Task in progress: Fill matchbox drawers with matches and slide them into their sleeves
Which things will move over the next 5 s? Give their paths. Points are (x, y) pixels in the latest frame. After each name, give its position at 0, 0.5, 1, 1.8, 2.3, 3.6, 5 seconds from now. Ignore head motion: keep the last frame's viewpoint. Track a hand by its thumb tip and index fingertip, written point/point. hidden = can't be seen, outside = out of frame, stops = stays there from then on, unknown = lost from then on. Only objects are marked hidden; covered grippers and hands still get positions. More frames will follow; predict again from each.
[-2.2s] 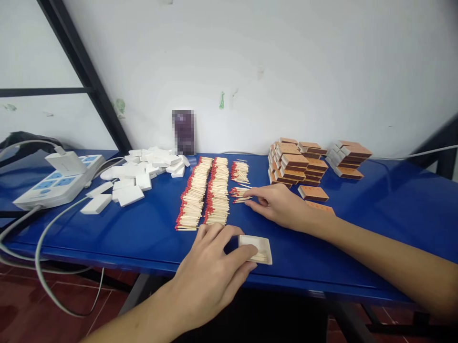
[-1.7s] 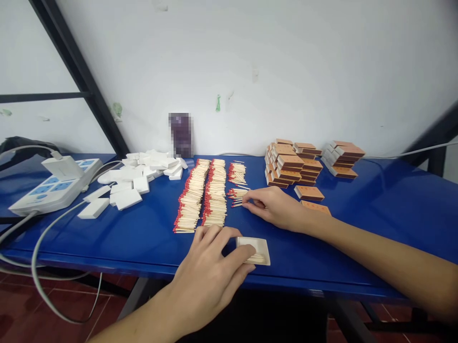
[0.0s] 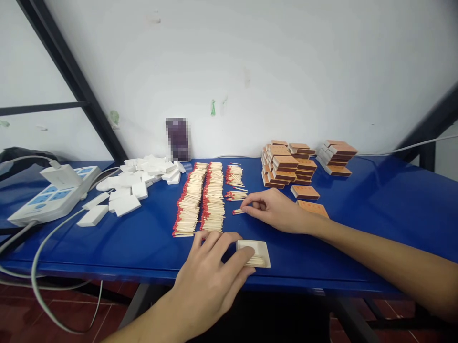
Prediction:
right hand: (242, 206)/(242, 213) (244, 202)/(235, 202) stops

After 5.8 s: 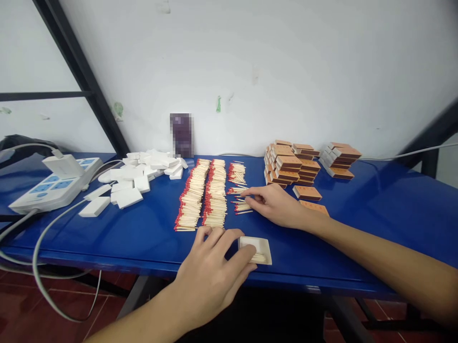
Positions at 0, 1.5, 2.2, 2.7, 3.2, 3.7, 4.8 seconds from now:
white matchbox drawer: (255, 251) (254, 250) (253, 248) (252, 248) (245, 243) (246, 245) (251, 246)
small bunch of red-tipped matches: (244, 207) (245, 208) (245, 213) (246, 214) (254, 229) (246, 242) hidden
left hand: (249, 259)/(252, 253) (248, 260)/(257, 245) (248, 260)/(252, 247) (248, 258)/(254, 242) (241, 251)/(241, 217) (244, 251)/(246, 235) (234, 255)/(251, 255)
right hand: (246, 198)/(239, 200) (243, 211)/(239, 211) (247, 212)/(241, 217) (248, 213)/(242, 219) (252, 231)/(250, 234) (246, 245)/(245, 247) (254, 219)/(253, 217)

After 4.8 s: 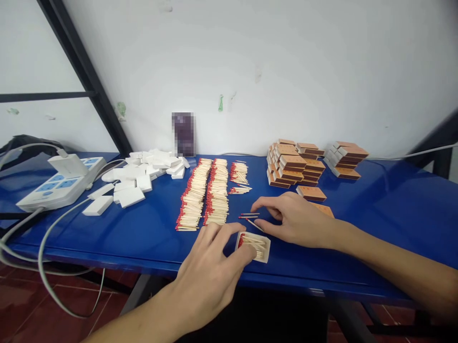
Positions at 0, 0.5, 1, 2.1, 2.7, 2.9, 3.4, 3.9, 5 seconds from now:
white matchbox drawer: (253, 247) (252, 246) (253, 246) (251, 245) (251, 246) (252, 245) (255, 249) (258, 254) (259, 255)
few red-tipped matches: (250, 217) (248, 216) (256, 226) (249, 242) (247, 237) hidden hidden hidden hidden
left hand: (236, 256)/(253, 256) (246, 256)/(248, 251) (246, 254)/(250, 248) (249, 254)/(249, 244) (248, 254)/(251, 251) (248, 254)/(249, 247) (250, 259)/(252, 247) (255, 266)/(255, 251) (255, 266)/(255, 255)
right hand: (256, 219)/(255, 217) (251, 217)/(254, 220) (264, 227)/(264, 230) (255, 247)/(256, 248) (252, 245)/(256, 249) (256, 226)/(258, 235) (254, 203)/(246, 196) (242, 194)/(236, 186) (250, 193)/(248, 198)

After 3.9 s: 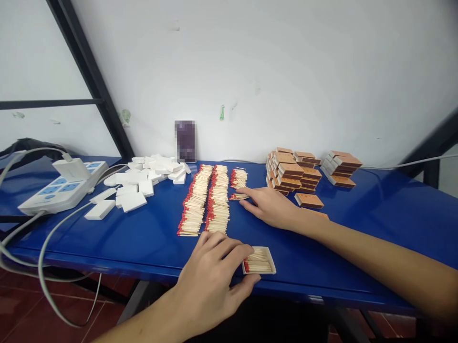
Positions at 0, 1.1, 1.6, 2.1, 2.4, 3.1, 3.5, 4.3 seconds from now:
small bunch of red-tipped matches: (240, 197) (241, 199) (243, 200) (243, 202) (242, 203) (244, 206) stops
right hand: (242, 201)/(236, 192) (250, 199)/(248, 204) (252, 208)/(251, 210) (251, 210)/(251, 214) (248, 208)/(248, 213) (247, 204)/(246, 209) (245, 202)/(241, 205) (246, 205)/(246, 209)

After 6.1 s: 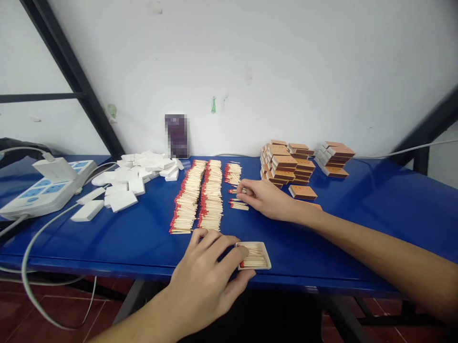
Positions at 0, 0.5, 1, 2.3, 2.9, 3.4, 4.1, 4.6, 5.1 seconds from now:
white matchbox drawer: (253, 255) (254, 256) (254, 256) (249, 252) (244, 247) (240, 244) (244, 241) (245, 245) (248, 246)
small bunch of red-tipped matches: (239, 205) (239, 205) (239, 205) (242, 209) (242, 210) (241, 240) hidden hidden hidden
left hand: (249, 266)/(249, 256) (250, 267)/(249, 258) (249, 267)/(248, 257) (245, 264)/(247, 249) (240, 254)/(243, 234) (237, 252)/(237, 222) (238, 251)/(250, 230) (240, 255)/(253, 245) (240, 257)/(257, 244)
right hand: (239, 195)/(239, 198) (239, 193)/(238, 197) (240, 194)/(238, 199) (243, 207)/(241, 211) (247, 207)/(248, 212) (244, 243)/(247, 248) (249, 216)/(247, 207) (243, 216)/(240, 215) (245, 216)/(250, 220)

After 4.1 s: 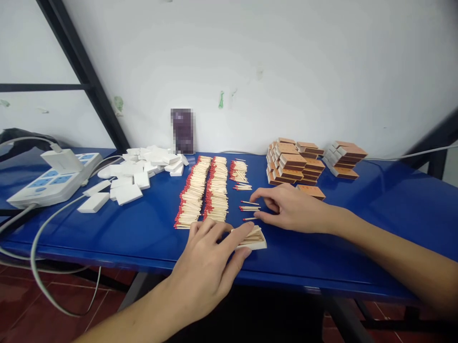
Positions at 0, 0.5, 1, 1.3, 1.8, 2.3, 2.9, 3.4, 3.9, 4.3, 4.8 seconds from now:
white matchbox drawer: (249, 238) (250, 243) (253, 244) (257, 248) (254, 249) (248, 242) (248, 240) (250, 241) (252, 243) (253, 245) (255, 246)
few red-tipped matches: (250, 209) (250, 210) (252, 213) (252, 210) (251, 209) (247, 238) (247, 235) (248, 235) (248, 236) hidden hidden
left hand: (243, 248)/(256, 227) (244, 253)/(257, 243) (245, 254)/(262, 242) (244, 257)/(270, 250) (247, 258)/(247, 260) (246, 251)/(242, 237) (247, 250)/(246, 241) (247, 251)/(252, 240) (249, 253)/(253, 242) (250, 254)/(252, 239) (250, 258)/(254, 238)
right hand: (254, 213)/(251, 205) (248, 213)/(244, 213) (250, 214)/(255, 217) (250, 210)/(257, 215) (250, 208)/(254, 214) (250, 235)/(252, 241) (258, 246)/(261, 250) (254, 244)/(261, 247) (250, 249)/(263, 247) (251, 221)/(258, 226) (249, 192)/(241, 191)

